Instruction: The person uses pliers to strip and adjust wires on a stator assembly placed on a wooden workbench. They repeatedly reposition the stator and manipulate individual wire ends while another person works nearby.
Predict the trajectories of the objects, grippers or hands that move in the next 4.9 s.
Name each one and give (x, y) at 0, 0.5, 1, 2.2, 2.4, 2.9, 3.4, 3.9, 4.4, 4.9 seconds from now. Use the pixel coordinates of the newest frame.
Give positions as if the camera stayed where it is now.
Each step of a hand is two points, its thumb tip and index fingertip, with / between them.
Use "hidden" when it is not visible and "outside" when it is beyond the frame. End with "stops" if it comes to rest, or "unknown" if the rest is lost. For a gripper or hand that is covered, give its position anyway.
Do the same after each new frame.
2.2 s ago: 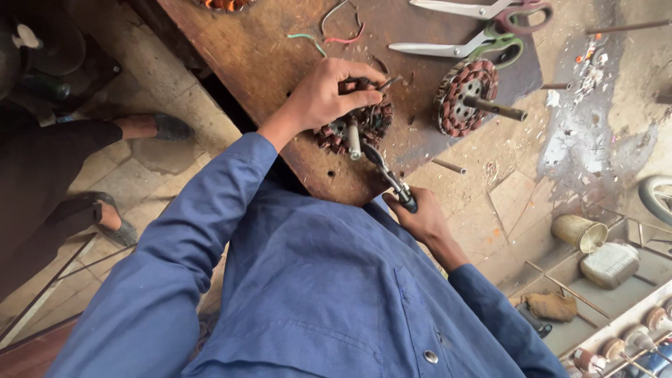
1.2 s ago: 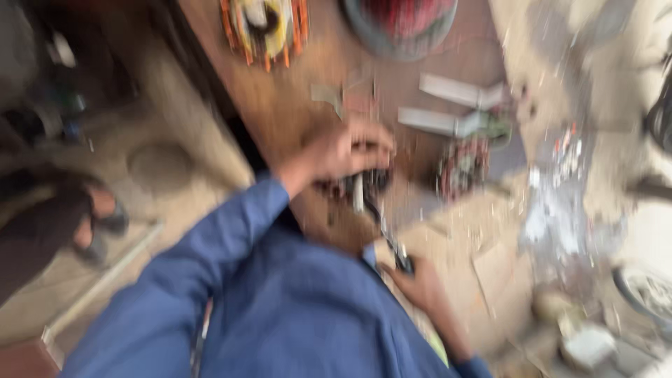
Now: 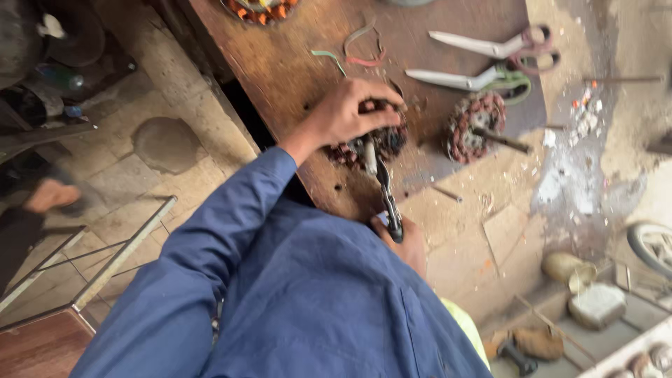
stator with frayed copper windings: (369, 135) (364, 131) (364, 129) (367, 126) (370, 130) (375, 124) (376, 125) (372, 121) (376, 118) (377, 114)
black-handled cutting pliers: (390, 202) (396, 201) (387, 206) (400, 196) (405, 199) (400, 185) (397, 207) (396, 190) stops
left hand: (393, 116)/(394, 100) (398, 114)/(398, 98) (394, 112)/(394, 96) (397, 115)/(398, 101) (397, 115)/(398, 99) (397, 109)/(398, 95) (394, 100)/(393, 96) (388, 92)/(401, 86) (383, 74)/(400, 87) (380, 67)/(396, 77)
right hand: (371, 221)/(383, 232) (394, 222)/(407, 247) (375, 228)/(387, 238) (386, 220)/(417, 220) (392, 219)/(420, 218) (384, 210)/(407, 214) (384, 232)/(392, 231) (389, 214)/(402, 207) (387, 204)/(411, 219) (387, 206)/(409, 214)

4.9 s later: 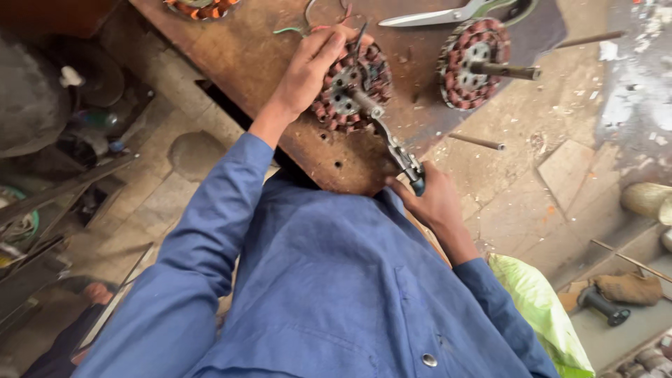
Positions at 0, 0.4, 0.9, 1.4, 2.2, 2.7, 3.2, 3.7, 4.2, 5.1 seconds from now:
stator with frayed copper windings: (351, 86) (350, 87) (343, 97) (343, 98) (343, 102) (341, 96) (336, 94) (341, 92) (339, 92) (339, 97)
black-handled cutting pliers: (403, 159) (405, 153) (393, 164) (396, 167) (408, 152) (396, 153) (386, 170) (387, 171) (379, 170) (380, 169)
left hand: (338, 34)/(363, 40) (343, 37)/(367, 44) (339, 45)/(361, 55) (341, 50)/(363, 58) (339, 54)/(363, 57) (341, 50)/(364, 50) (345, 64)/(342, 59) (345, 49)/(345, 42) (346, 54)/(346, 47) (344, 52)/(353, 52)
right hand: (390, 180)/(419, 184) (397, 184)/(421, 194) (381, 190)/(399, 191) (388, 190)/(410, 209) (399, 179)/(439, 174) (387, 180)/(401, 182) (373, 196)/(396, 203) (379, 197)/(387, 211) (371, 198)/(388, 217) (371, 197)/(391, 184)

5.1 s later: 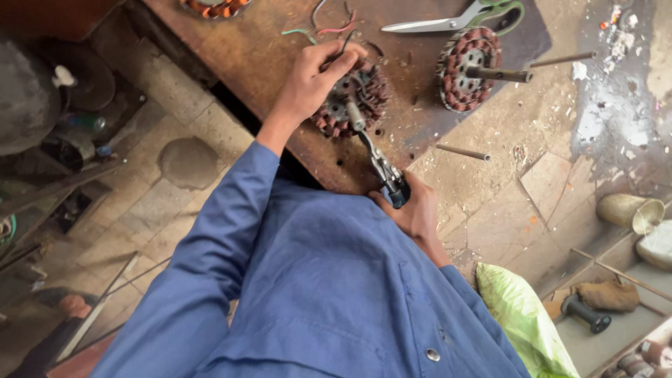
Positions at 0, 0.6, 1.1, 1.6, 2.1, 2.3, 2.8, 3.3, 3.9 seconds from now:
left hand: (355, 54)/(361, 55) (350, 59)/(357, 58) (352, 70)/(358, 71) (353, 63)/(359, 66) (350, 64)/(359, 62) (346, 60)/(354, 58) (340, 52)/(345, 54) (347, 59)/(352, 63) (351, 61)/(353, 61)
right hand: (377, 196)/(395, 184) (396, 208)/(394, 194) (394, 211)/(394, 198) (387, 199)/(397, 198) (381, 190)/(391, 206) (375, 189)/(385, 199) (373, 188)/(387, 191) (379, 186)/(392, 194) (370, 197)/(385, 195)

